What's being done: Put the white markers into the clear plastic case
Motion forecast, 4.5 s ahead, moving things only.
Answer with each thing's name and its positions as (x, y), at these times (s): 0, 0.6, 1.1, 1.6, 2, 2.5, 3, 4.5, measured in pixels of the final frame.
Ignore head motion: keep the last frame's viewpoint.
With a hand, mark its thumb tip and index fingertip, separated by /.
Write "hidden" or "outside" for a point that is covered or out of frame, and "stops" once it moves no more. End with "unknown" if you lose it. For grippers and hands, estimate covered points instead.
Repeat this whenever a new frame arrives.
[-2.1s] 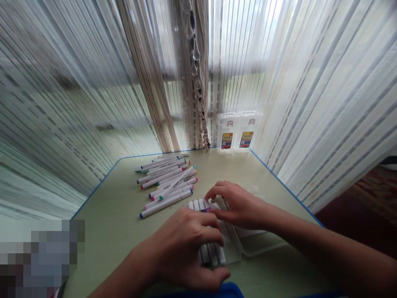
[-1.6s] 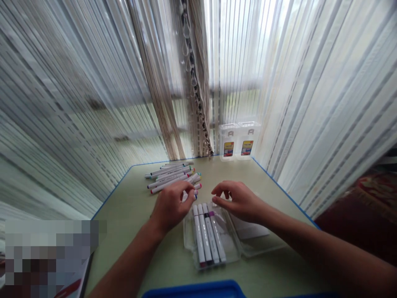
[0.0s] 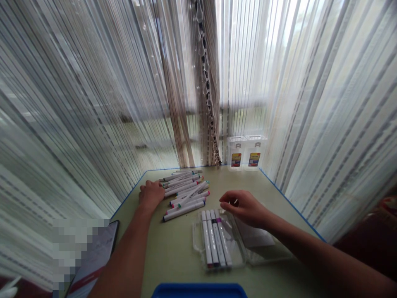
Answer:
white marker with green band: (179, 182) (177, 185) (177, 173) (215, 188) (217, 190) (211, 191) (219, 185) (223, 191)
left hand: (159, 189)/(160, 188) (160, 189)/(160, 191) (166, 170)/(167, 171) (199, 183)/(203, 183) (201, 184)/(204, 184) (206, 187)/(207, 186) (204, 189)/(207, 179) (209, 200)/(212, 191)
right hand: (222, 205)/(220, 207) (222, 206)/(220, 207) (221, 204)/(220, 206) (223, 192)/(222, 199) (222, 197)/(218, 194) (221, 200)/(216, 199) (227, 185)/(227, 191) (235, 181)/(234, 183)

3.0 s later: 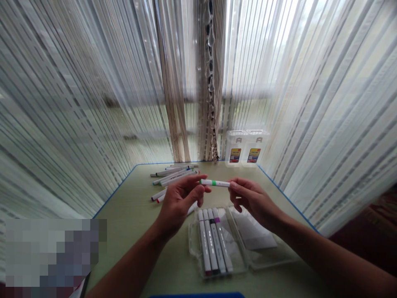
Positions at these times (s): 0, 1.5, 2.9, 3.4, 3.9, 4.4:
left hand: (203, 188)/(207, 177) (209, 202)/(212, 190) (211, 204)/(210, 191) (205, 188)/(210, 189) (210, 194)/(209, 191) (212, 194)/(210, 192)
right hand: (229, 183)/(228, 189) (238, 180)/(236, 181) (240, 179)/(238, 182) (240, 179)/(239, 182) (238, 183)/(237, 184) (233, 188)/(231, 189)

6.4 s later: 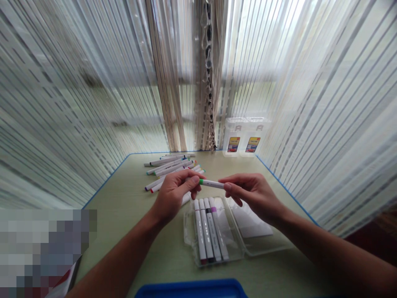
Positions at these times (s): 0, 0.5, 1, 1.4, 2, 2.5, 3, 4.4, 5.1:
white marker with green band: (212, 184) (210, 178) (211, 177) (217, 178) (218, 176) (217, 179) (218, 190) (215, 182) (216, 176)
left hand: (201, 178)/(207, 180) (193, 171)/(198, 174) (193, 170)/(199, 173) (209, 183)/(210, 179) (200, 181)/(211, 173) (206, 183)/(209, 180) (217, 196)/(211, 194) (203, 181)/(205, 184) (197, 175)/(205, 173)
right hand: (224, 187)/(216, 183) (232, 182)/(221, 176) (229, 185)/(221, 177) (229, 177)/(228, 176) (233, 170)/(231, 173) (230, 176)/(230, 178) (219, 196)/(218, 192) (228, 184)/(218, 178) (237, 171)/(226, 171)

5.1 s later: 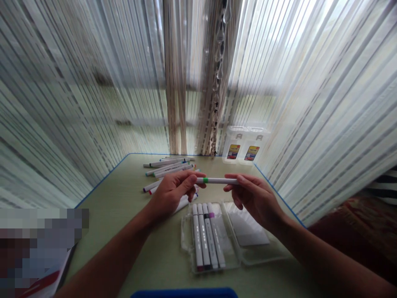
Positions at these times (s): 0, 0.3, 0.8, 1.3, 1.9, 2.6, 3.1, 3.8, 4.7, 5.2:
white marker with green band: (216, 180) (219, 181) (218, 180) (215, 182) (212, 188) (221, 200) (214, 187) (212, 180) (216, 183) (213, 187)
left hand: (199, 178)/(206, 178) (201, 187)/(212, 176) (200, 186)/(208, 177) (200, 182)/(205, 181) (208, 190)/(205, 190) (218, 206)/(222, 201) (204, 183)/(209, 184) (197, 175)/(205, 177) (202, 184)/(210, 179) (205, 186)/(206, 185)
right hand: (237, 177)/(227, 176) (237, 174)/(228, 175) (236, 176)/(229, 177) (236, 178)/(227, 178) (229, 185)/(220, 183) (217, 205)/(219, 202) (224, 188)/(219, 185) (234, 179)/(224, 179) (235, 176)/(227, 179) (229, 185)/(222, 185)

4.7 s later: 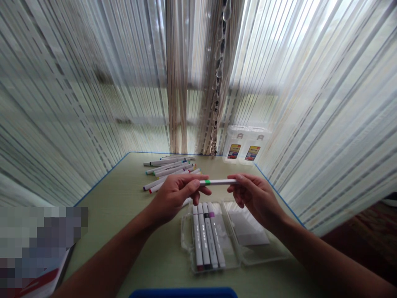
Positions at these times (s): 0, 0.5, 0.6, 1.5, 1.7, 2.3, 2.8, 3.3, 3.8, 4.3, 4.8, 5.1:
white marker with green band: (217, 182) (214, 186) (213, 188) (219, 195) (217, 190) (213, 185) (216, 178) (218, 180) (216, 182) (216, 182) (217, 191) (217, 195)
left hand: (203, 183)/(211, 179) (206, 186)/(206, 184) (208, 188)/(207, 188) (216, 196)/(218, 195) (212, 190)/(213, 189) (201, 176)/(205, 181) (200, 177)/(208, 175) (201, 184)/(211, 176) (200, 184)/(207, 179) (204, 185)/(205, 182) (211, 194)/(209, 194) (214, 199)/(208, 199)
right hand: (236, 176)/(228, 178) (230, 185)/(222, 185) (226, 189)/(220, 188) (219, 199)/(217, 196) (221, 194)/(216, 188) (233, 183)/(221, 180) (237, 174)/(229, 175) (236, 174)/(229, 176) (237, 174)/(229, 176) (236, 176)/(227, 178) (226, 191)/(220, 187) (222, 198)/(218, 192)

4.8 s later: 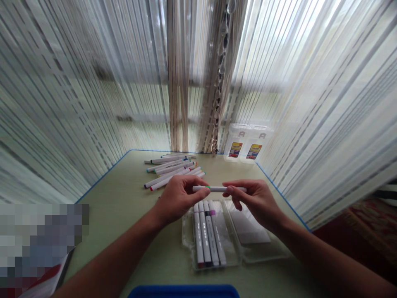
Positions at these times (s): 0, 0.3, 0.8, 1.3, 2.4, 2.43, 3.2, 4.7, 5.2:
white marker with green band: (218, 190) (218, 193) (220, 199) (224, 196) (216, 180) (216, 180) (218, 177) (212, 189) (216, 196)
left hand: (212, 192)/(210, 192) (215, 197)/(209, 197) (219, 202)/(212, 204) (218, 198)/(220, 197) (198, 174)/(202, 177) (198, 174)/(202, 176) (200, 177)/(209, 173) (213, 191)/(209, 192) (219, 199)/(213, 201)
right hand: (227, 189)/(222, 186) (223, 196)/(219, 190) (220, 205)/(219, 198) (221, 199)/(221, 198) (237, 181)/(225, 176) (238, 181)/(226, 176) (240, 173)/(231, 173) (229, 188)/(220, 188) (221, 202)/(222, 198)

